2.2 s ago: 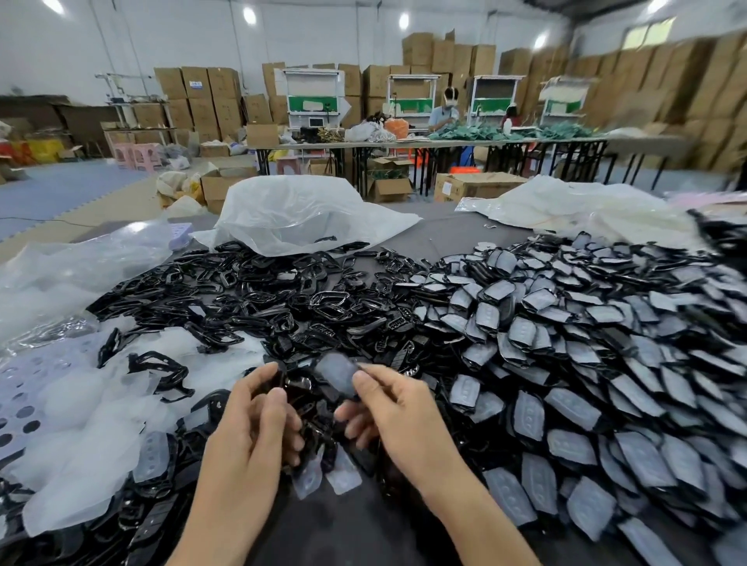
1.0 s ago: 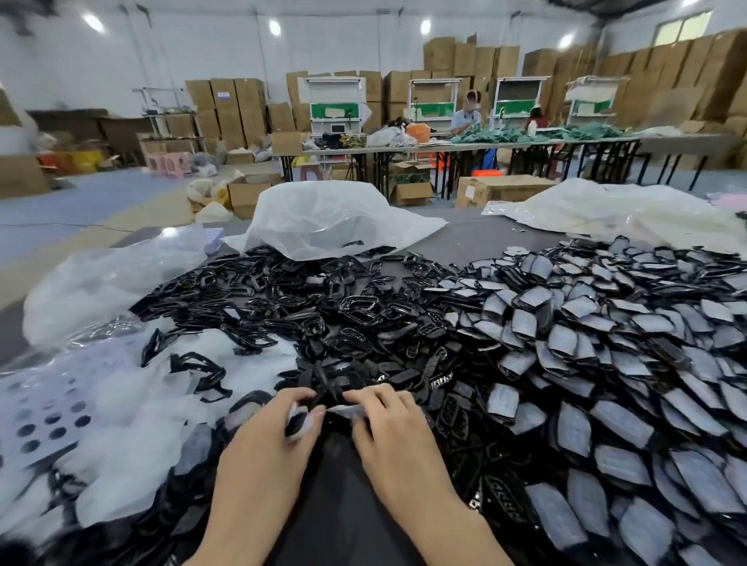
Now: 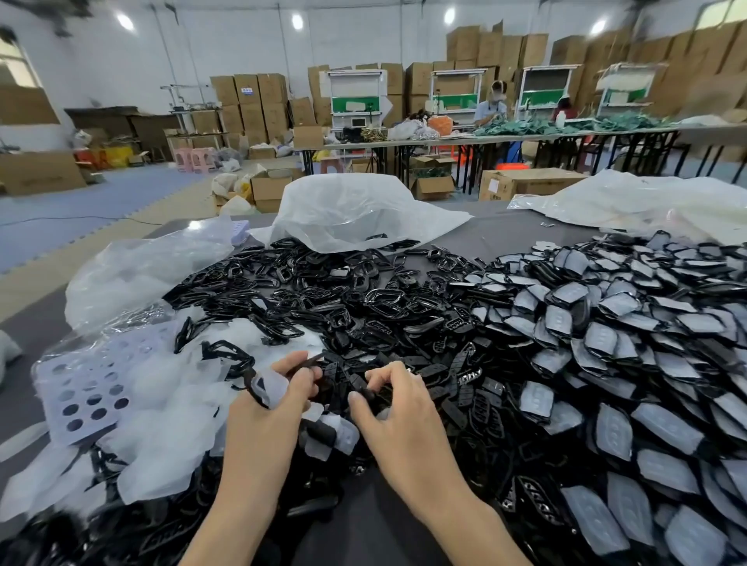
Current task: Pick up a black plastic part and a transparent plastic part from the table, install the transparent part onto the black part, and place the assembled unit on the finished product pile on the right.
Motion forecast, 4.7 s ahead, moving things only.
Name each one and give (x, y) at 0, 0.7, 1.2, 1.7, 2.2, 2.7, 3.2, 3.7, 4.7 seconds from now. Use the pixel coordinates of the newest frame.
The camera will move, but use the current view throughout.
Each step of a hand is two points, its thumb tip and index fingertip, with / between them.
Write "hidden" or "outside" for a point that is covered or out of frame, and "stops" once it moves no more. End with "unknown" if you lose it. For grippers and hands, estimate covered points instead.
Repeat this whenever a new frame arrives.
black plastic key fob panel: hidden (393, 377) (391, 369) (385, 385) (363, 378) (361, 391) (376, 389) (431, 368) (385, 386)
glossy black plastic frame: (256, 386) (321, 373) (325, 381) (362, 409) (356, 379) (345, 391) (372, 389) (436, 370) hidden
translucent plastic cover: hidden hidden hidden hidden hidden hidden hidden (313, 349) (375, 401)
left hand: (311, 368)/(311, 350) (326, 383)/(326, 359) (332, 382)/(346, 371) (380, 413)/(389, 395) (348, 381)/(341, 380) (346, 385)/(348, 366) (351, 387)/(365, 374) (307, 340)/(303, 337) (362, 389)/(365, 389)
right hand: (351, 393)/(366, 395) (378, 379)/(376, 364) (393, 377)/(392, 359) (379, 387)/(372, 372) (380, 376)/(366, 357) (371, 382)/(352, 370) (367, 392)/(366, 382) (423, 369)/(427, 359) (378, 387)/(384, 379)

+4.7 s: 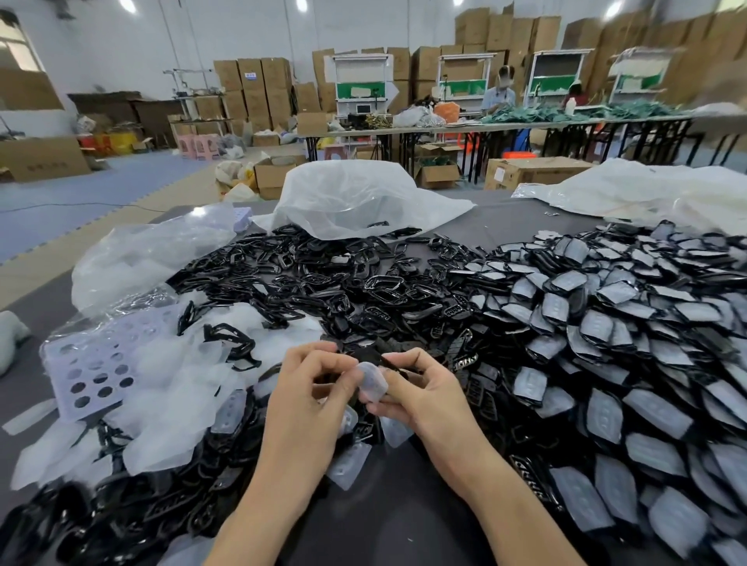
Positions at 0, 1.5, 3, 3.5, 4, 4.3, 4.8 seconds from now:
black plastic key fob panel: (381, 368) (374, 370) (390, 375) (368, 369) (367, 368) (356, 375) hidden
translucent plastic cover: (370, 382) (370, 371) (387, 377) (364, 370) (363, 369) (353, 374) hidden
left hand: (358, 370)/(361, 370) (352, 371)/(370, 368) (367, 369)/(376, 353) (346, 364)/(364, 367) (346, 362)/(363, 361) (335, 363)/(359, 356) (428, 438)/(425, 394)
right hand: (374, 368)/(380, 361) (382, 363)/(368, 357) (378, 357)/(395, 375) (369, 368)/(358, 355) (374, 364)/(357, 353) (370, 375)/(350, 360) (604, 281)/(633, 260)

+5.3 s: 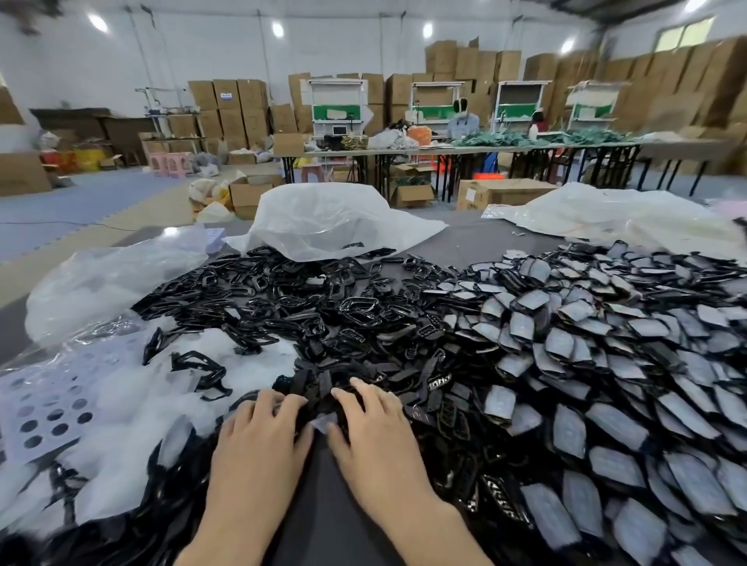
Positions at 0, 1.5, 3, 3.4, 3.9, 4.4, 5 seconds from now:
translucent plastic cover: hidden hidden hidden hidden hidden (291, 407) (322, 415)
left hand: (307, 450)/(296, 426) (331, 398)/(343, 394) (328, 406)/(340, 394) (241, 379)/(239, 364) (250, 374)/(245, 374) (316, 390)/(314, 400) (317, 401)/(338, 391)
right hand: (331, 420)/(334, 384) (360, 397)/(363, 377) (346, 406)/(347, 396) (354, 395)/(355, 390) (360, 388)/(360, 381) (357, 384)/(354, 376) (364, 383)/(365, 375)

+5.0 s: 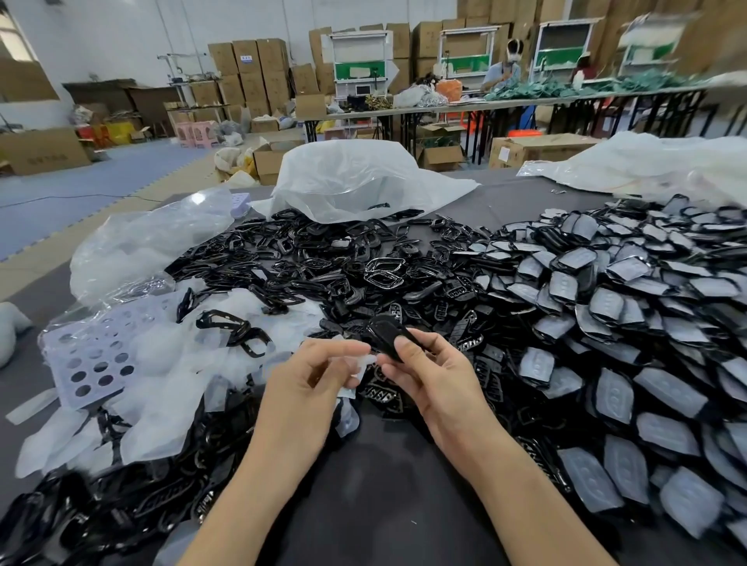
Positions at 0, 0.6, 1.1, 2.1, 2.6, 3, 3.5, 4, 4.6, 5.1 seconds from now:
black plastic key fob panel: (391, 336) (378, 355) (371, 355) (388, 367) (404, 369) (410, 364) (364, 368) hidden hidden hidden
translucent plastic cover: (354, 371) (363, 370) (364, 357) (383, 368) (402, 370) (410, 366) (363, 367) hidden hidden hidden
bunch of black plastic frames: hidden hidden hidden hidden hidden hidden hidden (319, 249) (295, 271) (312, 276)
left hand: (348, 357)/(369, 347) (351, 357)/(362, 348) (344, 353)/(357, 342) (364, 365)/(385, 345) (382, 386)/(402, 373) (373, 379)/(395, 358) (340, 357)/(353, 357) (349, 343)/(365, 329) (218, 257)/(201, 263) (283, 256)/(276, 263)
right hand: (395, 341)/(396, 334) (366, 359)/(366, 350) (379, 351)/(372, 344) (370, 355)/(366, 354) (389, 351)/(407, 356) (397, 346)/(409, 352) (363, 370)/(356, 349) (589, 218)/(647, 209) (369, 260)/(385, 247) (366, 261)/(377, 256)

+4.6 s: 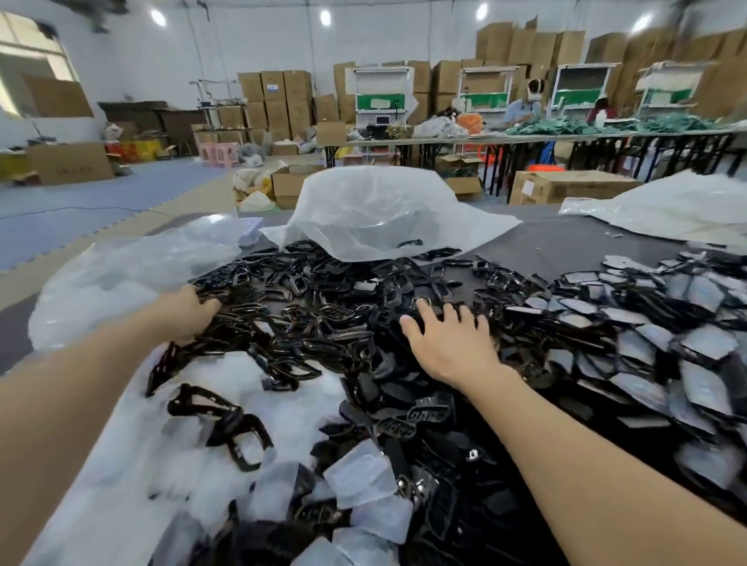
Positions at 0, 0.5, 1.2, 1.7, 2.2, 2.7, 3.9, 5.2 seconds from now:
bunch of black plastic frames: (309, 327) (332, 336) (373, 381) (433, 457) (383, 436) stops
black plastic key fob panel: hidden hidden hidden hidden (574, 546) (546, 511) (507, 555) outside
glossy black plastic frame: hidden hidden hidden hidden hidden (456, 525) (490, 558) outside
left hand: (216, 298)/(194, 304) (296, 302)/(286, 308) (342, 347)/(329, 330) (357, 447)/(397, 441) (457, 565)/(449, 488) (453, 537)/(464, 514) (480, 553)/(507, 553) (466, 564)/(491, 534)
right hand: (404, 316)/(422, 297) (400, 317)/(411, 308) (428, 356)/(424, 361) (497, 458)/(484, 388) (571, 520)/(562, 501) (562, 515)/(559, 500) (520, 546)/(505, 528) outside/(492, 552)

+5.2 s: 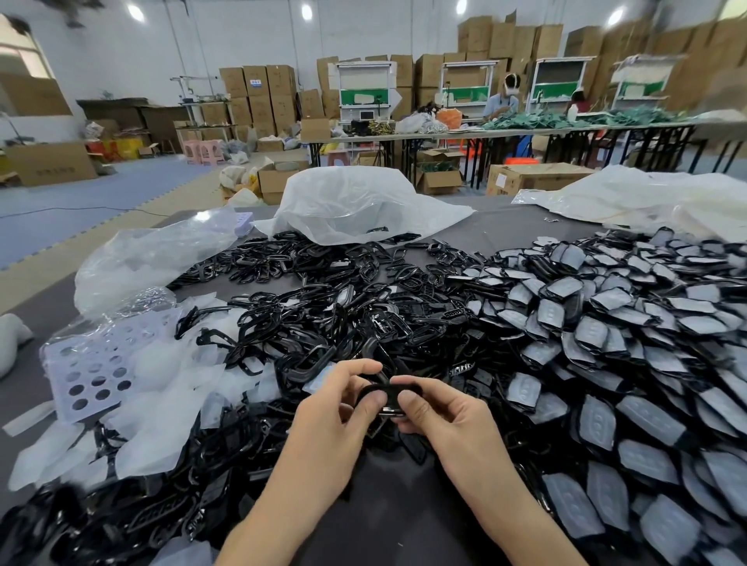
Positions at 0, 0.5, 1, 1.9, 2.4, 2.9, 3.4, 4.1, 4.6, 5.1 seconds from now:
black plastic key fob panel: (391, 397) (405, 392) (410, 385) (404, 391) (401, 398) (409, 403) (411, 408) (408, 404) (422, 417) (433, 409)
glossy black plastic frame: (383, 394) (405, 393) (410, 387) hidden hidden hidden hidden hidden hidden hidden
translucent plastic cover: hidden hidden (329, 371) (389, 393) (395, 399) (406, 402) (408, 409) (404, 404) (422, 420) (433, 410)
left hand: (380, 395)/(388, 369) (322, 390)/(321, 385) (321, 378)/(326, 373) (375, 389)/(370, 385) (393, 404)/(399, 380) (379, 400)/(400, 389) (393, 402)/(405, 394) (388, 397)/(399, 399) (391, 401)/(414, 391) (416, 445)/(450, 431)
right hand: (396, 395)/(387, 377) (411, 389)/(409, 377) (418, 385)/(416, 376) (402, 387)/(393, 374) (409, 388)/(401, 385) (396, 402)/(395, 390) (402, 397)/(395, 396) (400, 393)/(395, 389) (410, 396)/(423, 408) (419, 389)/(443, 403)

